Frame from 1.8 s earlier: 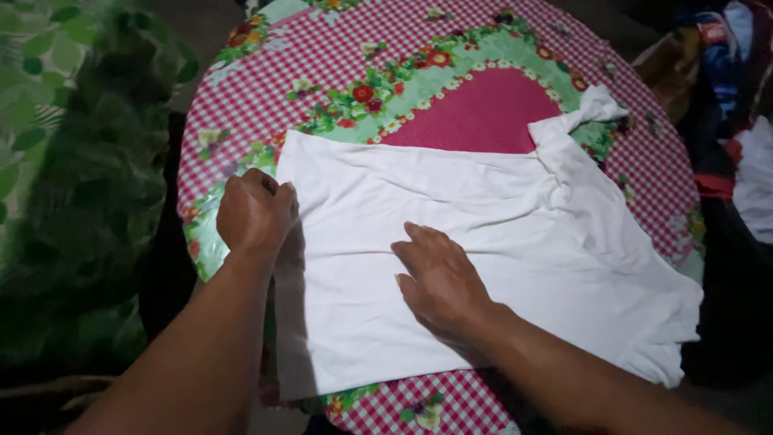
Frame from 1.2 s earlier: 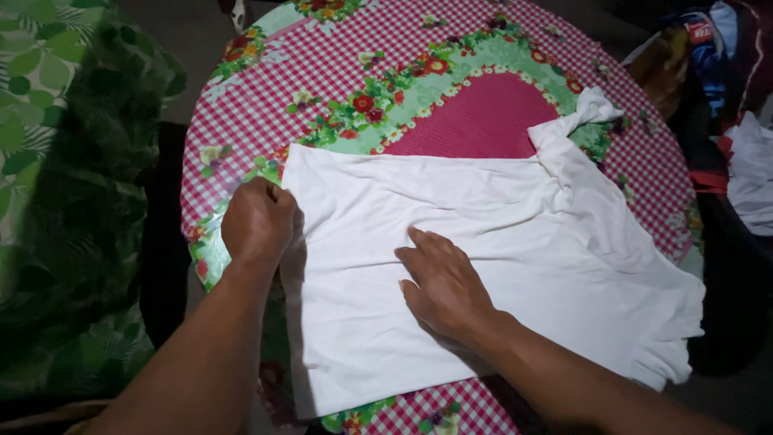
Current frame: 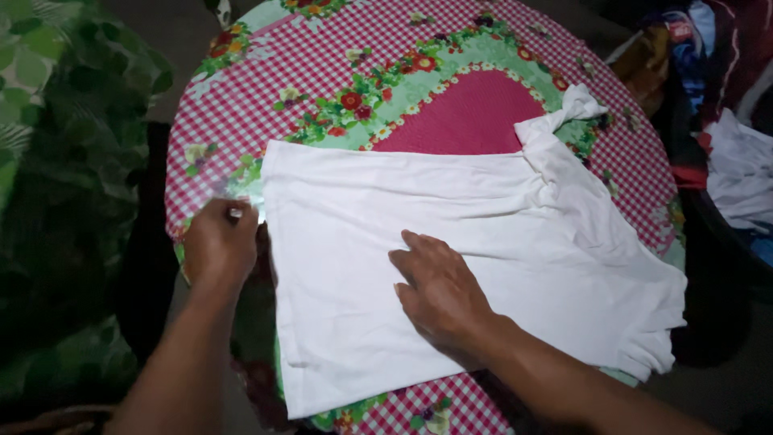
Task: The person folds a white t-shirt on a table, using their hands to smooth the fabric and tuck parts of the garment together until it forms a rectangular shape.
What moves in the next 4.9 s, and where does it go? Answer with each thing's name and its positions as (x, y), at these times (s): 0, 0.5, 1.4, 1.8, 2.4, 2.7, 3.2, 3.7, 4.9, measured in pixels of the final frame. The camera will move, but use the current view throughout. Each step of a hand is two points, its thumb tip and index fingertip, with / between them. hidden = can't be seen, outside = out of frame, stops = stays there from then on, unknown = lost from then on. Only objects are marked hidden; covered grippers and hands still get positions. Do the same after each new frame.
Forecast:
white t-shirt: (466, 259) (468, 280) (461, 294) (464, 281) (474, 273) (465, 270) (451, 279) (455, 271) (447, 271)
left hand: (250, 204)/(239, 211) (281, 379)/(264, 383) (253, 407)/(227, 405) (365, 361)/(345, 310) (363, 358)/(341, 302) (367, 352)/(343, 308) (398, 301)/(392, 267) (504, 249)/(502, 219) (498, 225)/(498, 200)
right hand: (403, 290)/(396, 256) (377, 340)/(358, 305) (370, 340)/(350, 300) (461, 302)/(479, 252) (478, 298)/(504, 252) (479, 295)/(503, 248) (477, 292)/(495, 255) (520, 170)/(534, 166) (545, 153)/(549, 146)

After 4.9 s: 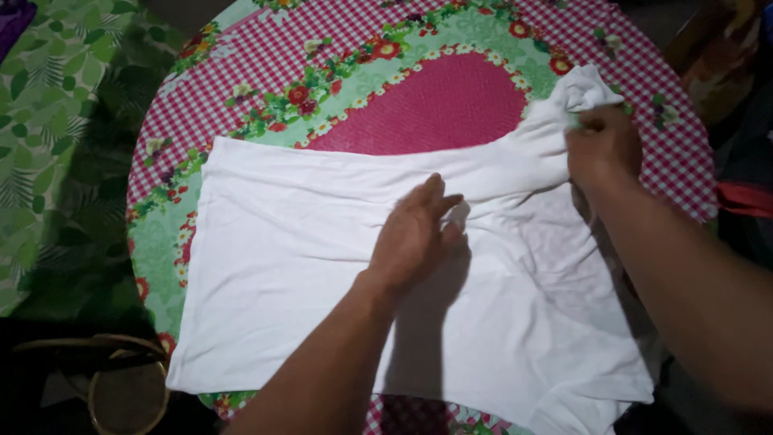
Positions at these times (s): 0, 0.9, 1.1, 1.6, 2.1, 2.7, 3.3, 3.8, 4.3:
white t-shirt: (429, 266) (396, 250) (391, 246) (381, 248) (389, 251) (407, 258) stops
left hand: (452, 226)/(458, 196) (336, 173)/(332, 152) (327, 171)/(315, 135) (413, 231)/(405, 180) (455, 198)/(456, 159) (493, 195)/(496, 180) (507, 123)/(506, 92) (450, 177)/(458, 158) (446, 191)/(453, 150)
right hand: (571, 130)/(583, 119) (407, 182)/(424, 138) (404, 177)/(421, 129) (505, 210)/(529, 181) (567, 154)/(576, 158) (513, 117)/(538, 102) (556, 97)/(545, 91) (491, 130)/(518, 90) (564, 71)/(571, 73)

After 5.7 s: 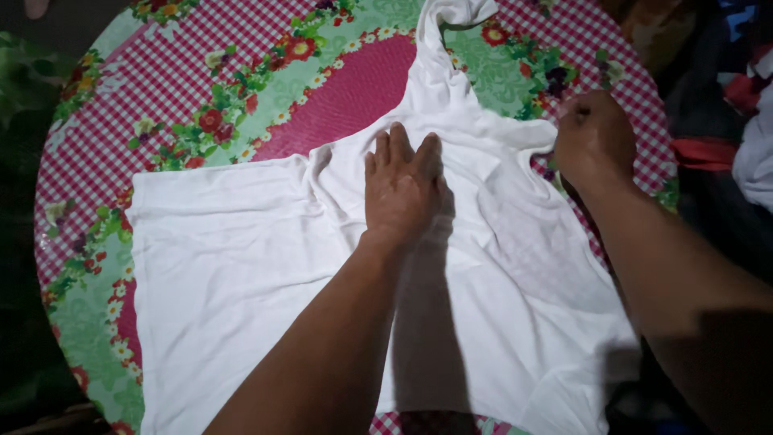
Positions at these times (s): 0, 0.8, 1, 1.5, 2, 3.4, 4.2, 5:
white t-shirt: (372, 273) (370, 276) (375, 273) (369, 269) (377, 270) (337, 283) (346, 286) (374, 284)
left hand: (442, 183)/(434, 134) (444, 170)/(447, 132) (448, 186)/(449, 146) (455, 168)/(450, 124) (480, 154)/(488, 100) (211, 324)/(167, 290) (282, 385)/(270, 334) (344, 379)/(330, 337)
right hand: (566, 109)/(569, 111) (491, 140)/(502, 128) (496, 106)/(507, 98) (583, 116)/(578, 115) (572, 113)/(578, 112) (373, 257)/(389, 205) (544, 343)/(589, 330) (486, 332)/(501, 288)

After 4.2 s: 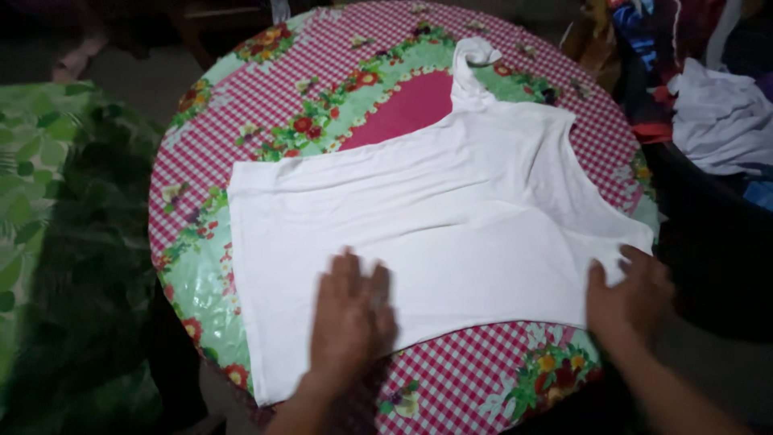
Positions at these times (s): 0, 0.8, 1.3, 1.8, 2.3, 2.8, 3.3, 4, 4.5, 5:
white t-shirt: (429, 230) (455, 222) (456, 220) (419, 223) (452, 215) (452, 221) (430, 231) (480, 212) (468, 220) (470, 217)
left hand: (388, 308)/(378, 261) (437, 307)/(423, 269) (421, 304)/(404, 269) (390, 272)/(372, 239) (357, 293)/(320, 264) (337, 320)/(293, 296) (528, 242)/(521, 212) (582, 105)/(565, 122) (541, 135)/(537, 145) (550, 105)/(524, 97)
right hand: (593, 267)/(625, 251) (549, 258)/(553, 223) (558, 221)/(562, 194) (588, 204)/(601, 183) (500, 262)/(489, 220) (512, 259)/(498, 218) (599, 166)/(615, 154) (586, 120)/(588, 117) (585, 119)/(583, 123) (567, 124)/(564, 123)

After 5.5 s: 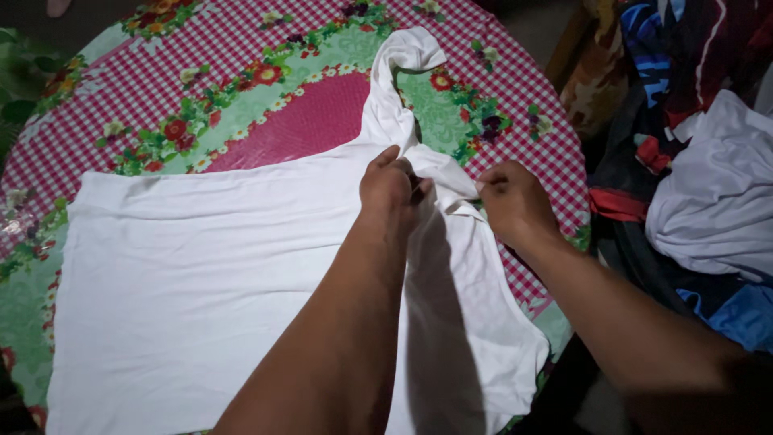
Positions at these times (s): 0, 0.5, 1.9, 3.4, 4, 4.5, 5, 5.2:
white t-shirt: (312, 285) (307, 286) (308, 282) (314, 277) (313, 284) (276, 295) (263, 313) (263, 313)
left hand: (408, 167)/(398, 148) (409, 154)/(409, 147) (421, 132)/(425, 133) (370, 245)/(345, 207) (305, 307)/(271, 269) (266, 377)/(220, 331) outside/(142, 419) outside/(144, 412)
right hand: (477, 184)/(484, 181) (466, 177)/(472, 174) (485, 184)/(490, 179) (456, 266)/(476, 214) (448, 273)/(458, 222) (365, 344)/(368, 282) outside/(308, 390) (327, 431)/(333, 384)

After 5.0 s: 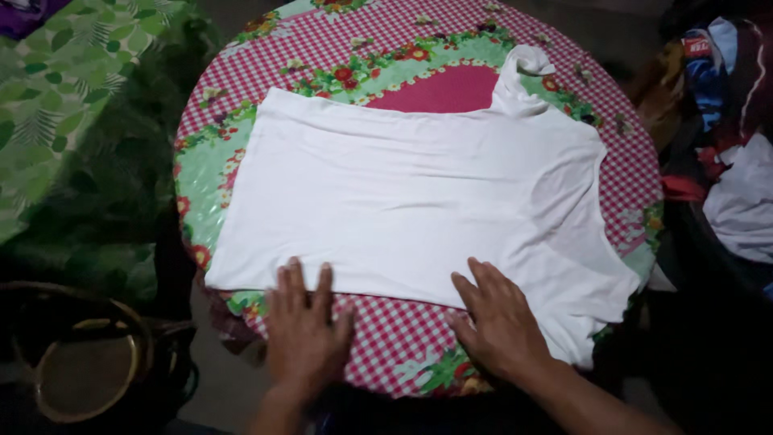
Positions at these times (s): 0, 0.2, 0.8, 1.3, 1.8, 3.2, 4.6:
white t-shirt: (429, 203) (429, 203) (428, 201) (431, 207) (423, 203) (441, 198) (439, 189)
left hand: (350, 306)/(325, 263) (339, 306)/(318, 265) (523, 354)/(524, 327) (542, 321)/(557, 305) (534, 237)/(520, 236) (472, 202)/(466, 207) (491, 221)/(480, 216)
right hand: (453, 317)/(456, 272) (464, 311)/(473, 274) (567, 321)/(597, 331) (569, 300)/(578, 308) (558, 223)/(557, 221) (574, 254)/(575, 241) (564, 221)/(578, 211)

